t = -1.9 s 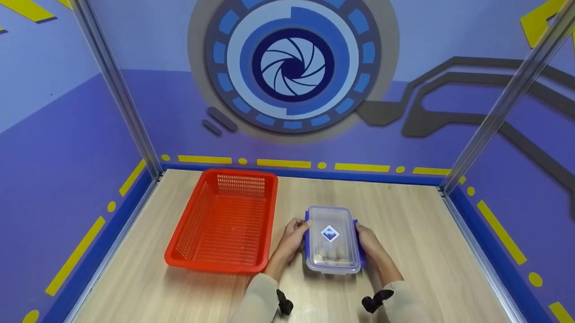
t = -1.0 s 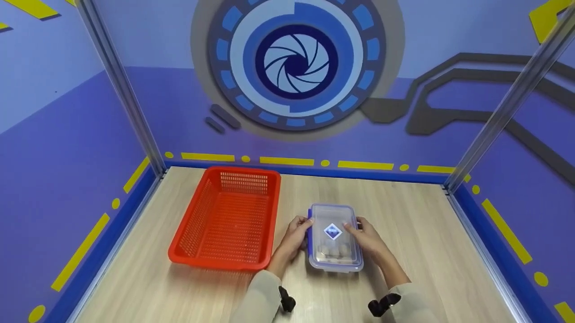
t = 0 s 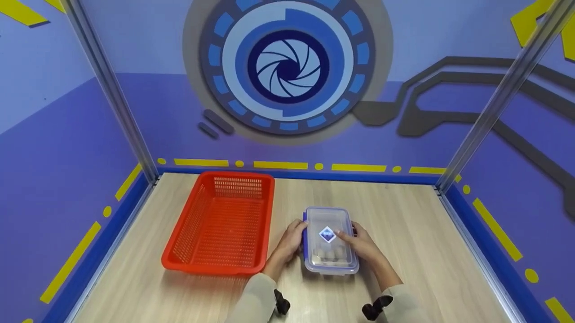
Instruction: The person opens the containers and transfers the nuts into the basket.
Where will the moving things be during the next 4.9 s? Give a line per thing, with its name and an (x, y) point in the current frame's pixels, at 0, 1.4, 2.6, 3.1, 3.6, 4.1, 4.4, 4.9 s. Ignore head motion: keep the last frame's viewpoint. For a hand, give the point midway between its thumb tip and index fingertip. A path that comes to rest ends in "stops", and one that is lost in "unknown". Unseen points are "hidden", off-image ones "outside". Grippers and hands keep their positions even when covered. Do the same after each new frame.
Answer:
right hand: (346, 228) (346, 229) (346, 229) (347, 228) (356, 230) (354, 237) stops

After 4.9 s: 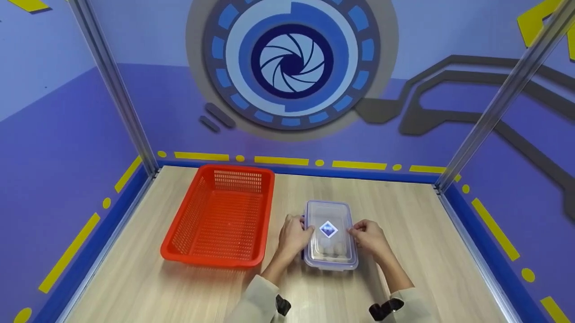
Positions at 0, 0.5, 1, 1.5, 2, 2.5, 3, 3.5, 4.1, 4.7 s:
clear plastic lid with blue seal and diamond label: (330, 232) (335, 221) (341, 215) (352, 205) (371, 198) (383, 195) (389, 205) (387, 216) (400, 230) (404, 241)
left hand: (313, 227) (316, 216) (322, 208) (332, 197) (353, 191) (362, 190) (361, 199) (363, 214) (377, 232) (383, 245)
right hand: (354, 234) (359, 221) (366, 215) (378, 207) (397, 201) (413, 199) (415, 205) (410, 219) (422, 232) (426, 241)

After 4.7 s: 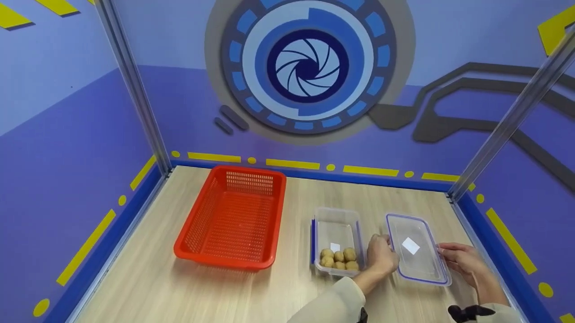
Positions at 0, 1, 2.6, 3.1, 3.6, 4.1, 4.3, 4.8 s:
right hand: (439, 250) (436, 260) (439, 255) (418, 228) (381, 229) (367, 236) (365, 239) (365, 241)

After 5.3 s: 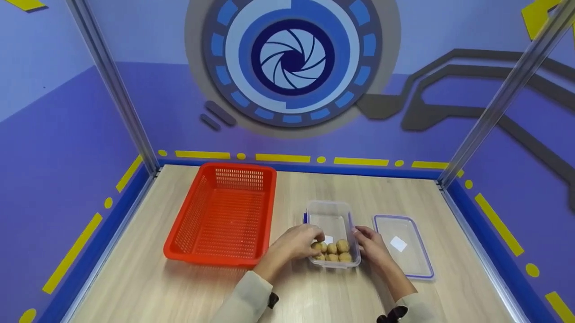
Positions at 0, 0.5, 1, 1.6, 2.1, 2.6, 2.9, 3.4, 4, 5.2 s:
light brown walnut: (320, 247) (321, 247) (320, 247) (326, 243) (316, 231) (272, 200) (261, 189) (258, 199) (256, 204) hidden
left hand: (324, 250) (323, 248) (323, 248) (333, 246) (323, 235) (280, 204) (267, 191) (263, 200) (261, 204) (283, 199)

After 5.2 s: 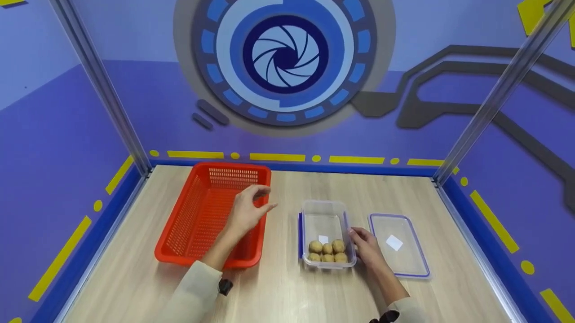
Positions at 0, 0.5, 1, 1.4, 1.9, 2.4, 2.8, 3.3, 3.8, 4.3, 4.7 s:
left hand: (277, 199) (313, 214) (326, 235) (325, 241) (324, 244) stops

